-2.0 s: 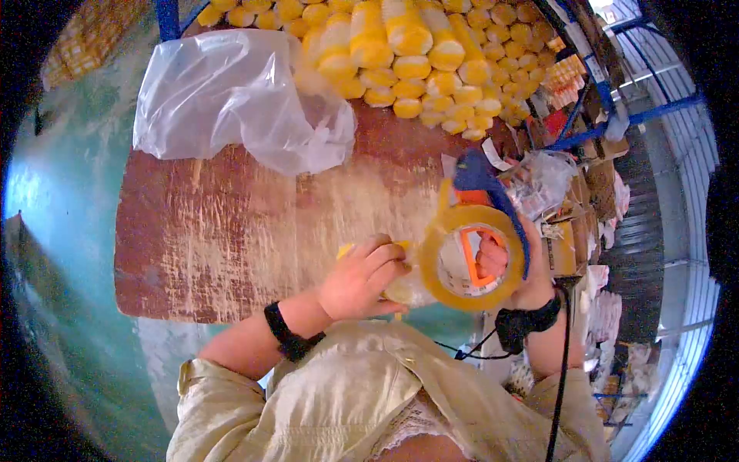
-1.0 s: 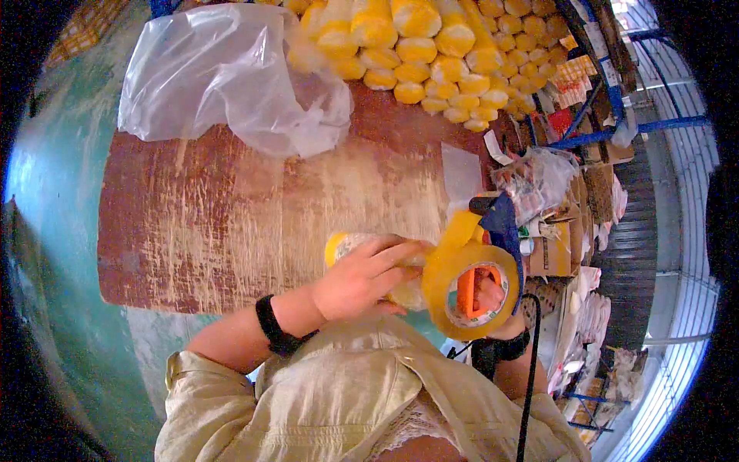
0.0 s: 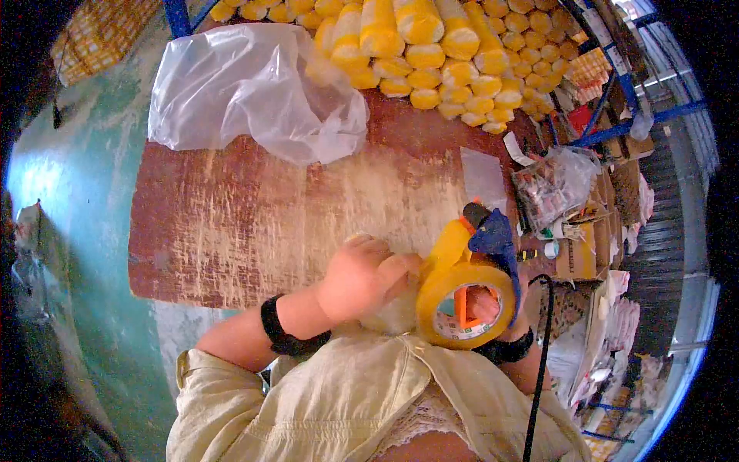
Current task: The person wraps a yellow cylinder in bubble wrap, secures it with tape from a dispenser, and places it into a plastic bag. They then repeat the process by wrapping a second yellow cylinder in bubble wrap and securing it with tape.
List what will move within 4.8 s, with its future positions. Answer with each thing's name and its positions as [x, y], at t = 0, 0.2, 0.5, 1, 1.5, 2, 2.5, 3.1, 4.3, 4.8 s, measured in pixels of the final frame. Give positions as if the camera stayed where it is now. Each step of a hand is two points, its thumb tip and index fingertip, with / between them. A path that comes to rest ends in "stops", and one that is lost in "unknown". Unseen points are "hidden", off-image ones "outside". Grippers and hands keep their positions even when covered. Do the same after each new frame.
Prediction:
yellow cylinder in bubble wrap: [387, 295] [388, 295] [392, 290] [392, 290] [392, 290] [376, 283] [376, 245] [391, 224] [376, 199] [381, 201]
blue and orange tape dispenser: [470, 281] [473, 283] [471, 288] [471, 295] [460, 294] [452, 288] [452, 286] [447, 293] [420, 214] [376, 327]
left hand: [403, 277]/[414, 257] [408, 263]/[415, 249] [415, 272]/[414, 276] [392, 217]/[398, 215] [378, 231]/[372, 225] [377, 318]/[386, 308] [381, 272]/[379, 233] [388, 241]/[387, 207] [370, 215]/[382, 199] [375, 215]/[382, 200]
right hand: [521, 267]/[483, 269] [527, 272]/[490, 280] [518, 291]/[478, 266] [511, 292]/[472, 292] [484, 298]/[462, 293] [481, 281]/[454, 285] [481, 287]/[458, 284] [471, 295]/[453, 293] [440, 199]/[425, 199] [395, 331]/[378, 331]

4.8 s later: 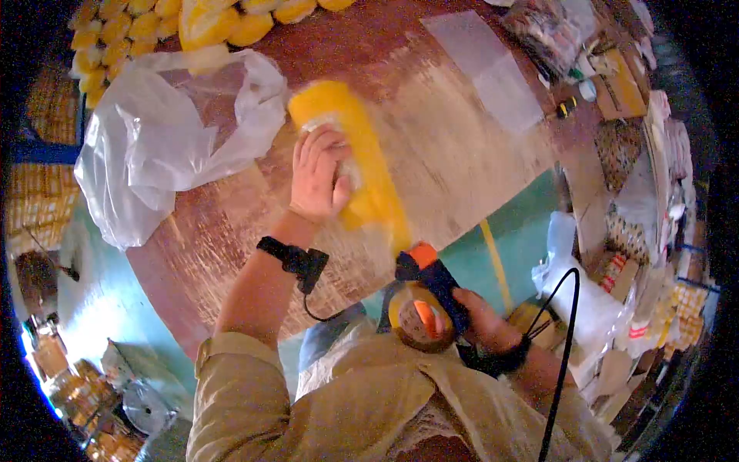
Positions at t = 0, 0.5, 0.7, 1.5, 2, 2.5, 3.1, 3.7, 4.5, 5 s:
yellow cylinder in bubble wrap: [342, 156] [351, 160] [378, 149] [416, 144] [407, 189] [406, 187] [399, 152] [398, 151] [355, 190] [353, 185]
blue and orange tape dispenser: [425, 296] [410, 283] [421, 266] [418, 303] [397, 257] [410, 260] [428, 302] [401, 270] [472, 147] [469, 152]
left hand: [348, 174]/[346, 150] [341, 214]/[387, 191] [378, 189]/[420, 158] [416, 175]/[448, 137] [430, 186]/[442, 144] [424, 185]/[435, 202] [384, 127]/[425, 110] [387, 135]/[427, 115] [299, 185]/[292, 147] [313, 151]/[298, 120]
right hand: [448, 294]/[430, 298] [431, 269]/[412, 276] [453, 253]/[428, 255] [435, 279]/[414, 286] [422, 235]/[405, 237] [433, 237]/[412, 238] [448, 291]/[419, 303] [411, 246]/[397, 262] [463, 172]/[480, 149] [404, 238]/[394, 183]

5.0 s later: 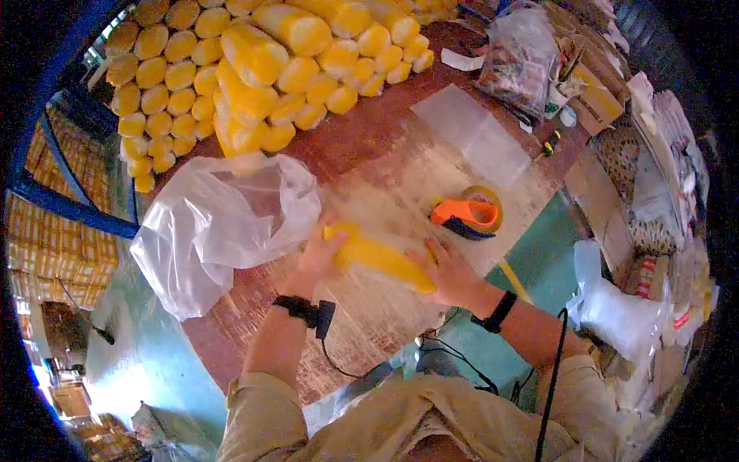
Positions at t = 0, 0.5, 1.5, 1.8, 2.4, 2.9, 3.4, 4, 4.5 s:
yellow cylinder in bubble wrap: [379, 259] [385, 255] [493, 51] [453, 33] [423, 40] stops
white paper slip: [461, 60] [461, 60] hidden hidden [453, 45] [450, 90] stops
small thin metal blade tool: hidden hidden hidden hidden [472, 45] [473, 45] [521, 69] [580, 111] [577, 79]
left hand: [345, 236]/[331, 213] [344, 227]/[339, 214] [403, 249]/[370, 229] [416, 242]/[378, 225] unknown
right hand: [425, 294]/[409, 252] [424, 287]/[409, 247] [505, 66]/[496, 62] [466, 43]/[463, 37] [452, 48]/[456, 39] [462, 52]/[462, 55] [452, 49]/[455, 47] [589, 117]/[588, 118] [576, 84]/[579, 84]

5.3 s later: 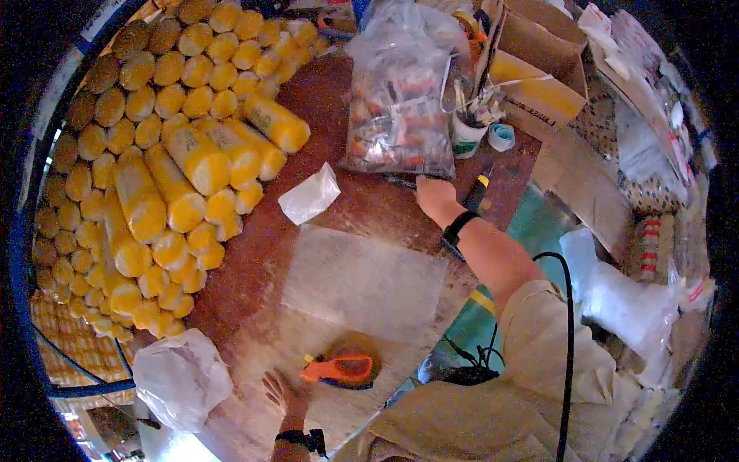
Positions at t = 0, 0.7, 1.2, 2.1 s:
white paper slip: [309, 195] [309, 195] [320, 198] [512, 169]
black pen: [404, 182] [439, 223] [446, 214] [446, 214]
right hand: [418, 189]/[423, 189] [433, 203]/[445, 196] [335, 197]/[335, 198] [515, 179]/[526, 169]

